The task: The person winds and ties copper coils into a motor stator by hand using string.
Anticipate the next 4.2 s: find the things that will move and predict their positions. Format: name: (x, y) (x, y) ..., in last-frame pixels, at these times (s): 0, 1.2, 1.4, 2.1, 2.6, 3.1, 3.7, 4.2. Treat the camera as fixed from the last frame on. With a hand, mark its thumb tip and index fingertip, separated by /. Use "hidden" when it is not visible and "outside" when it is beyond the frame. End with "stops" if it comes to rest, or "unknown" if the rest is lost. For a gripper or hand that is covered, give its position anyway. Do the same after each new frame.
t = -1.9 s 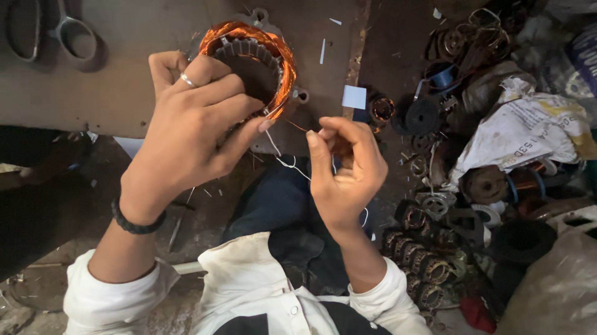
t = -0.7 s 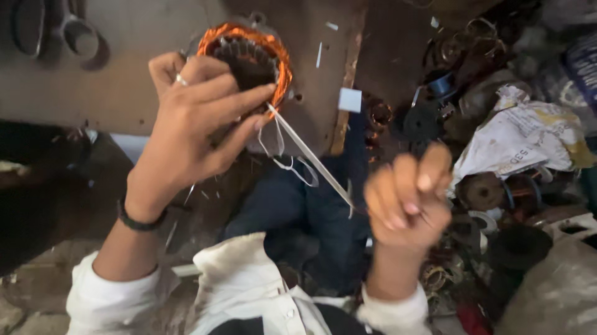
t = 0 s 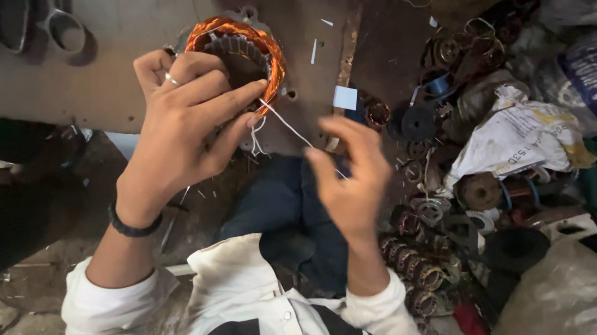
white string: (294, 131) (263, 151) (270, 144) (284, 138) (315, 156) (288, 135) (275, 133) (273, 128)
thin wire needle: hidden hidden hidden hidden hidden (294, 123) (282, 126) (273, 124)
left hand: (255, 122)/(260, 90) (255, 129)/(239, 103) (248, 124)/(221, 118) (263, 121)/(242, 113) (267, 131)/(253, 118) (265, 127)/(254, 114) stops
right hand: (325, 162)/(337, 143) (271, 185)/(273, 186) (286, 146)/(281, 167) (295, 195)/(295, 190) (351, 194)/(340, 175) (303, 133)/(316, 115) (285, 124)/(294, 119) (281, 128)/(289, 124)

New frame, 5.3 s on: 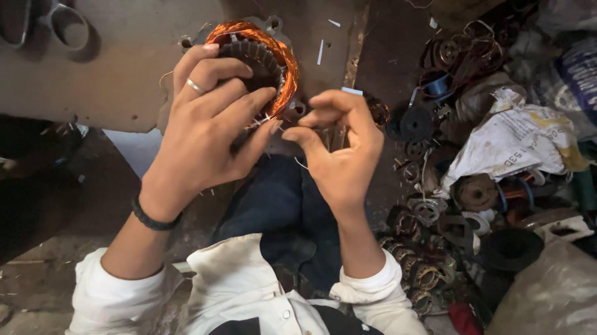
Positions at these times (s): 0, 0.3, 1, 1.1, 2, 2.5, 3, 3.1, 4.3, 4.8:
motor stator with copper coils: (248, 73) (249, 74) (249, 74) (248, 75) (264, 81) (262, 76) (268, 77) (267, 76) (270, 77) (258, 71)
white string: (300, 164) (295, 147) (288, 129) (292, 152) (337, 180) (306, 149) (336, 181) (337, 173) (311, 143) (316, 135)
left hand: (273, 124)/(271, 98) (274, 124)/(275, 96) (277, 122)/(277, 95) (277, 121)/(277, 95) (280, 127)/(278, 110) (279, 130)/(279, 111) (284, 132)/(284, 113) (283, 132)/(284, 111) (280, 134)/(283, 113) (267, 133)/(262, 108)
right hand: (288, 126)/(309, 110) (289, 113)/(301, 103) (292, 127)/(304, 115) (291, 123)/(305, 109) (504, 276)/(487, 285) (331, 163)/(342, 149) (474, 268)/(468, 268) (489, 278)/(479, 279) (323, 175)/(332, 155) (337, 148)/(310, 175)

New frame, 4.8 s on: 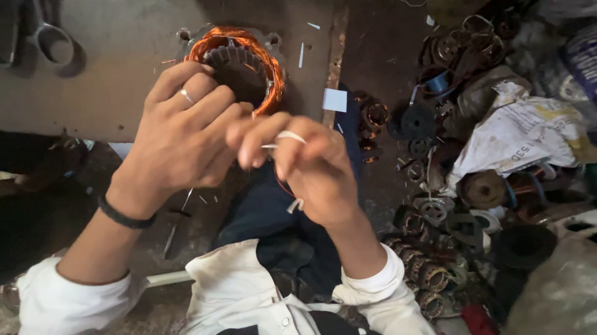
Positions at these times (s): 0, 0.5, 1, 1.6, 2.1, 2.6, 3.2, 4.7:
white string: (289, 138) (339, 172) (337, 190) (283, 147) (277, 146) stops
thin wire needle: hidden hidden hidden (298, 137) (289, 131) (293, 153) (298, 180) (291, 143)
left hand: (247, 138)/(241, 113) (260, 135)/(235, 124) (266, 126)/(255, 120) (263, 130)/(252, 120) (263, 127)/(250, 121) (262, 129)/(247, 120) (262, 130)/(248, 121) (259, 129)/(268, 102)
right hand: (309, 150)/(288, 178) (224, 194)/(246, 183) (391, 212)/(378, 203) (301, 146)/(309, 129) (293, 135)/(296, 129) (289, 128)/(295, 123) (298, 126)/(302, 121) (323, 153)/(334, 153)

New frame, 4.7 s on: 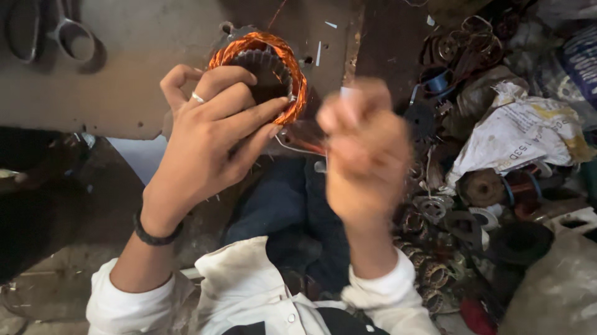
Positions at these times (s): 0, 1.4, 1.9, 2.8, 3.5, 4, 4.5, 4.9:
white string: (298, 150) (334, 156) (290, 157) (274, 176) (292, 165) (286, 161) (281, 154) (328, 155)
left hand: (276, 130)/(286, 104) (268, 126)/(297, 100) (265, 130)/(289, 100) (273, 136)/(264, 115) (276, 133)/(269, 115) (273, 131)/(267, 111) (274, 134)/(271, 108) (269, 143)/(270, 114)
right hand: (345, 157)/(355, 156) (373, 193)/(374, 184) (292, 185)/(286, 177) (287, 182)/(274, 184) (309, 155)/(305, 132) (288, 128)/(300, 121) (277, 113)/(294, 99) (477, 215)/(471, 222)

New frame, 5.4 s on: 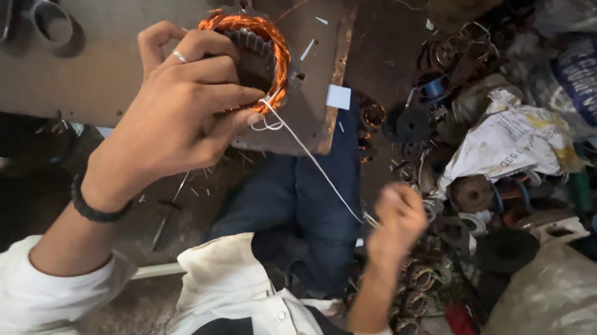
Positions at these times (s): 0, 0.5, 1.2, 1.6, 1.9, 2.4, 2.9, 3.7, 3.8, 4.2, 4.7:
motor stator with copper coils: (243, 65) (240, 59) (248, 52) (251, 63) (245, 53) (247, 51) (250, 53) (243, 50) stops
white string: (312, 158) (310, 146) (286, 129) (321, 187) (284, 163) (284, 129) (263, 139) (262, 140) stops
left hand: (256, 123)/(257, 99) (257, 113)/(258, 96) (246, 114)/(240, 101) (260, 115)/(237, 107) (263, 108)/(247, 102) (264, 103)/(250, 96) (263, 102)/(249, 96) (258, 104)/(246, 97) (258, 103)/(246, 96) (261, 109)/(247, 102) (259, 108)/(264, 77)
right hand: (388, 195)/(390, 193) (340, 174)/(340, 173) (303, 130)/(294, 155) (241, 174)/(250, 169) (314, 177)/(306, 176) (308, 144)/(312, 123) (263, 166)/(265, 128) (305, 105)/(311, 97) (303, 104)/(309, 97) (280, 109)/(284, 94) (280, 97)/(299, 80)

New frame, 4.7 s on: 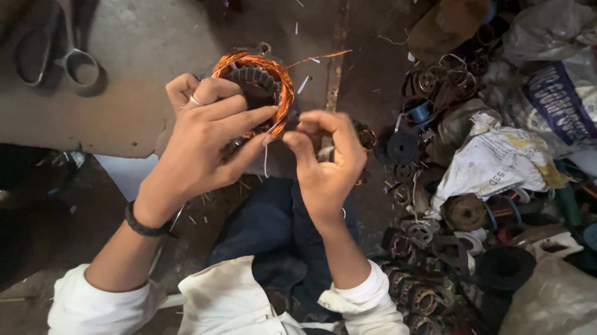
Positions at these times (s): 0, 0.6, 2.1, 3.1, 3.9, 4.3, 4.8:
white string: (266, 166) (279, 180) (283, 163) (290, 149) (298, 158) (289, 144) (268, 123)
thin wire needle: hidden hidden hidden hidden (301, 145) (295, 131) hidden
left hand: (266, 140)/(271, 114) (267, 136)/(274, 110) (266, 145)/(260, 122) (273, 132)/(255, 134) (279, 133)/(264, 132) (277, 131)/(260, 132) (274, 129)/(257, 128)
right hand: (284, 130)/(300, 116) (275, 136)/(292, 110) (286, 195)/(274, 195) (318, 209)/(301, 198) (308, 153)/(317, 127) (290, 126)/(300, 108) (282, 126)/(294, 117)

